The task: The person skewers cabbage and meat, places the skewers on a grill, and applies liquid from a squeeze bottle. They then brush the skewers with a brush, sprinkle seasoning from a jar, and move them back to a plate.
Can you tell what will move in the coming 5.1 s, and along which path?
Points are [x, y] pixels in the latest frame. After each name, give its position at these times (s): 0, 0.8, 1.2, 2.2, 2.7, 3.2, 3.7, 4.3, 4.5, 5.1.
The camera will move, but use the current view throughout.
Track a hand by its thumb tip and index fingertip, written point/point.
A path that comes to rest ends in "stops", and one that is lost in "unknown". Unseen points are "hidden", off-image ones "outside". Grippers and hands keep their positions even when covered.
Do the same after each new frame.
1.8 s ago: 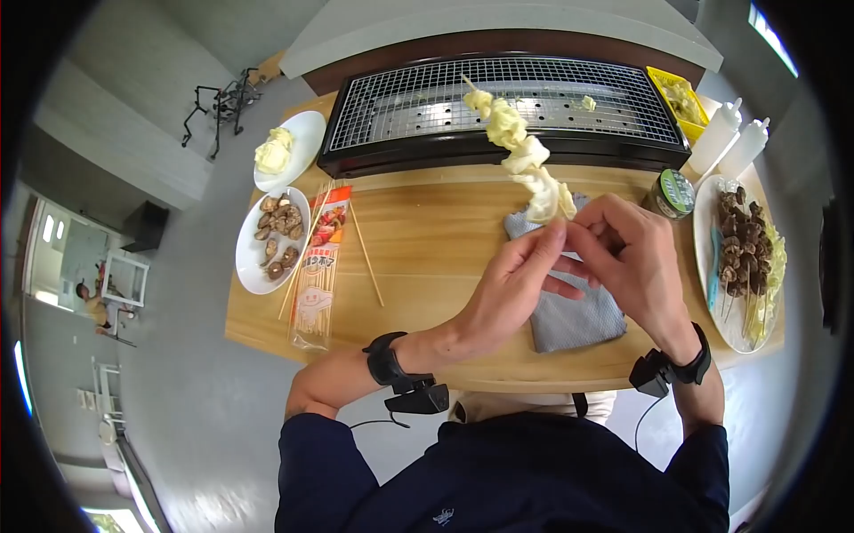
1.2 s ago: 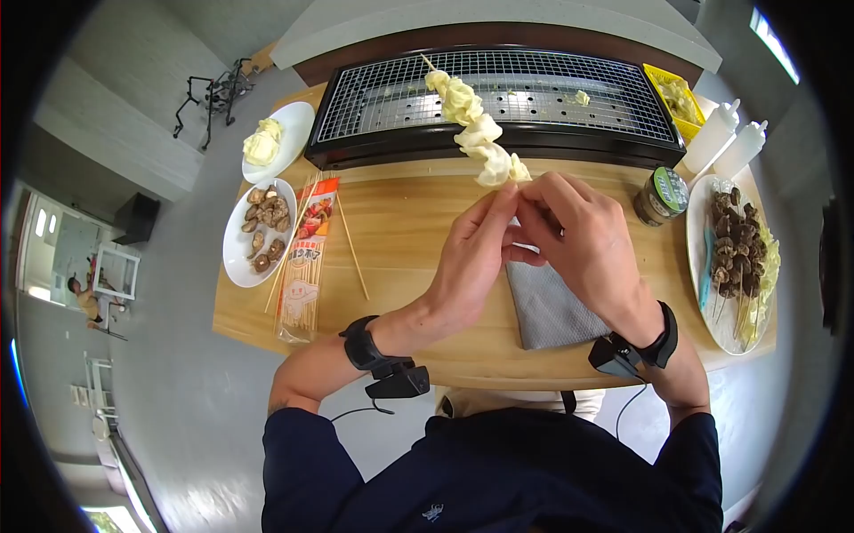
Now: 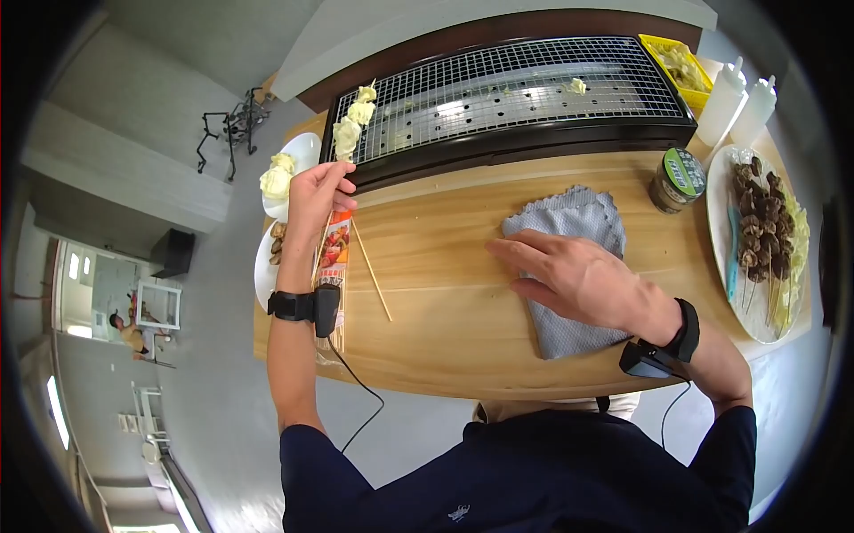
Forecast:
cabbage skewer: hidden hidden [804, 246] [803, 245] [755, 124] [487, 115] [365, 121] [393, 113] stops
left hand: [343, 164]/[353, 170] [344, 172]/[353, 175] [340, 167]/[346, 173] [361, 177]/[368, 191] [520, 232]/[531, 238] [546, 216]/[580, 203] [392, 155]/[409, 164] [391, 156]/[403, 166] [388, 155]/[397, 170] [403, 190]/[442, 244]
right hand: [526, 290]/[500, 247] [666, 299]/[662, 258] [792, 274]/[793, 261] [801, 283]/[795, 290] [772, 258]/[767, 256] [569, 267]/[571, 238] [775, 278]/[774, 253] [796, 295]/[796, 279] [793, 295]/[794, 279] [786, 303]/[787, 309]

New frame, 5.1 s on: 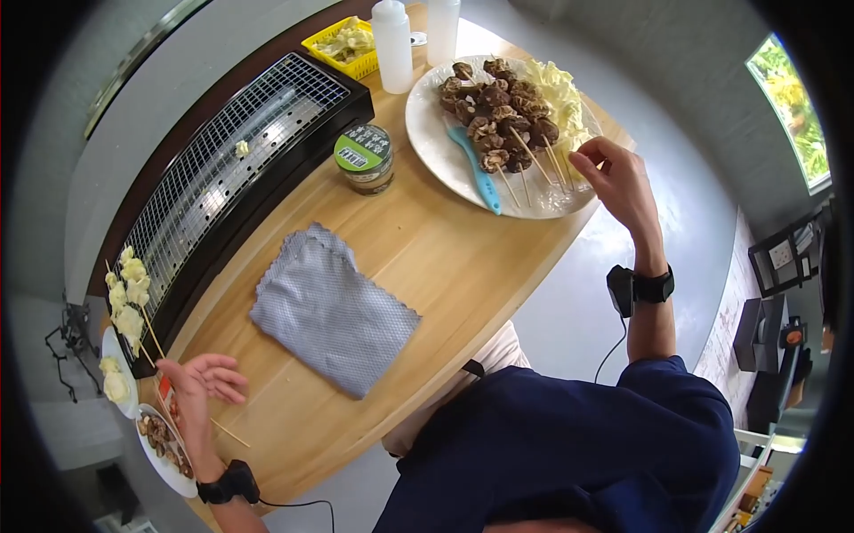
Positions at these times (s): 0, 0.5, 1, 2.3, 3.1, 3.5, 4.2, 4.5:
cabbage skewer: [560, 107] [560, 107] [564, 110] [573, 66] [132, 252] [135, 250] [144, 249] [145, 240]
left hand: [165, 352]/[228, 366] [216, 321]/[266, 336] [212, 315]/[261, 336] [222, 316]/[258, 331] [231, 328]/[261, 337] [235, 330]/[261, 334] [243, 330]/[262, 333] [245, 330]/[261, 329]
right hand: [576, 157]/[584, 158] [568, 177]/[582, 177] [591, 161]/[600, 162] [626, 140]/[633, 143] [180, 298]/[186, 288] [153, 294]/[161, 292] [160, 307]/[165, 301] [155, 302]/[161, 298]

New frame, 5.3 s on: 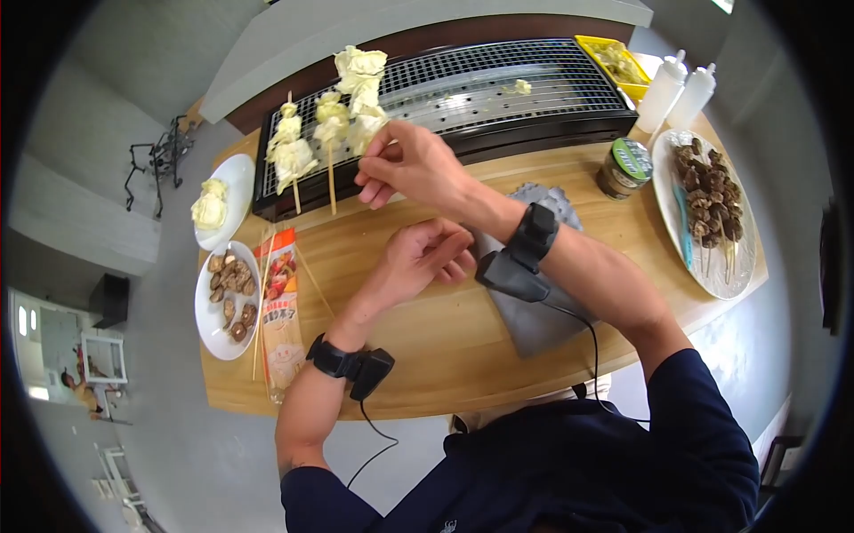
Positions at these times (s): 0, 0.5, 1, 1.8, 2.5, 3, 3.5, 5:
brown mushroom skewer: hidden hidden [728, 200] [719, 196] [443, 90] [397, 87] [402, 92] [399, 95]
right hand: [367, 159]/[374, 160] [390, 176]/[400, 166] [737, 217]/[734, 215] [725, 242]/[729, 248] [519, 153]/[524, 166] [437, 135]/[445, 155] [427, 148]/[440, 171] [725, 245]/[727, 259]

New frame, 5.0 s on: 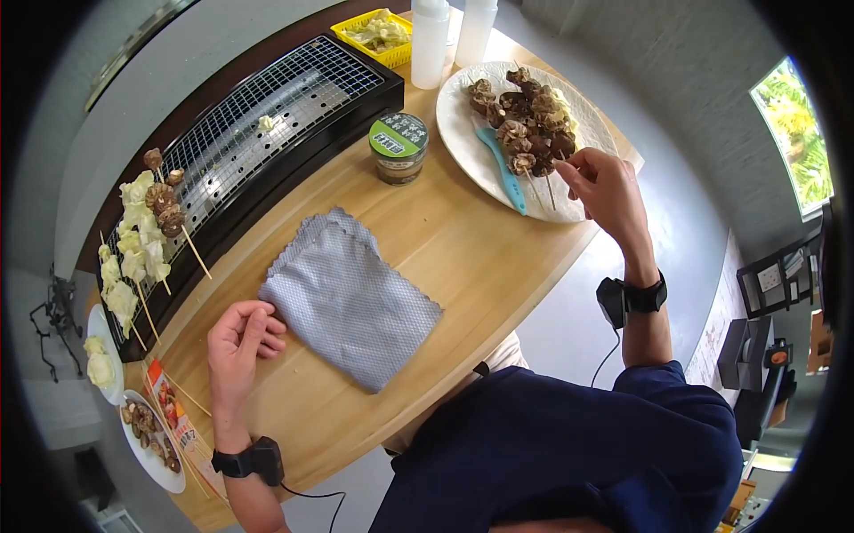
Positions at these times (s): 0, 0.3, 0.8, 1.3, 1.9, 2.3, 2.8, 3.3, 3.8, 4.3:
brown mushroom skewer: [547, 120] [535, 48] [206, 152] [194, 167] stops
brown mushroom skewer: hidden hidden hidden hidden hidden hidden [546, 122] [570, 92] [275, 99] [214, 146]
right hand: [561, 166]/[571, 178] [561, 130]/[559, 145] [218, 205]/[249, 222] [197, 211]/[211, 229] [207, 217]/[222, 239] [230, 230]/[267, 249] [583, 144]/[588, 157] [586, 155]/[586, 166] [343, 176]/[358, 193] [227, 178]/[227, 203]

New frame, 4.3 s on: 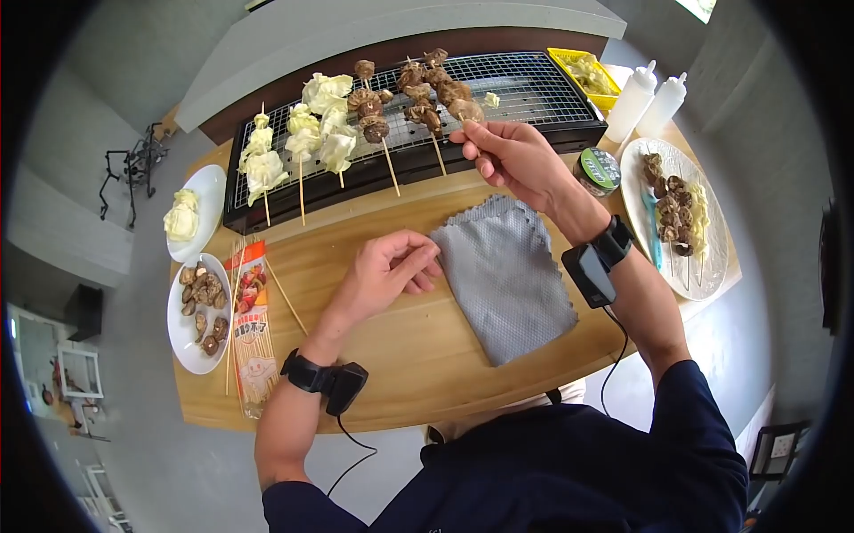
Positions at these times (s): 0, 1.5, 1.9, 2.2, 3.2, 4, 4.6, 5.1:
brown mushroom skewer: [664, 207] [665, 202] [678, 161] [518, 88] [480, 86] stops
brown mushroom skewer: hidden [688, 209] [688, 209] [688, 209] [688, 209] [688, 209] [698, 208] [580, 80]
right hand: [471, 123]/[456, 142] [672, 253]/[678, 257] [687, 227]/[683, 231] [570, 150]/[564, 164] [498, 124]/[488, 135] [674, 220]/[659, 231] [694, 253]/[694, 260] [612, 139]/[615, 157]

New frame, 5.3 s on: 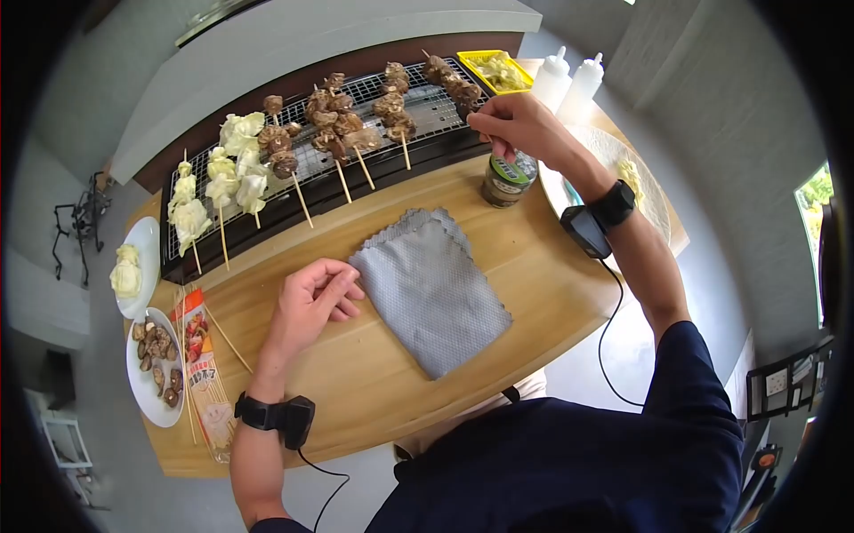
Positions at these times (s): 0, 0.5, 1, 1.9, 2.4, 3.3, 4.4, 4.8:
brown mushroom skewer: [454, 87] [412, 97] [401, 101] stops
cabbage skewer: [630, 181] [630, 181] [630, 181] [630, 181] [643, 177] [439, 87] stops
right hand: [472, 117]/[482, 135] [428, 136]/[443, 148] [417, 136]/[439, 152] [642, 233]/[655, 235] [655, 231]/[657, 242] [474, 123]/[485, 139] [537, 113]/[535, 125] [528, 296]/[513, 272]

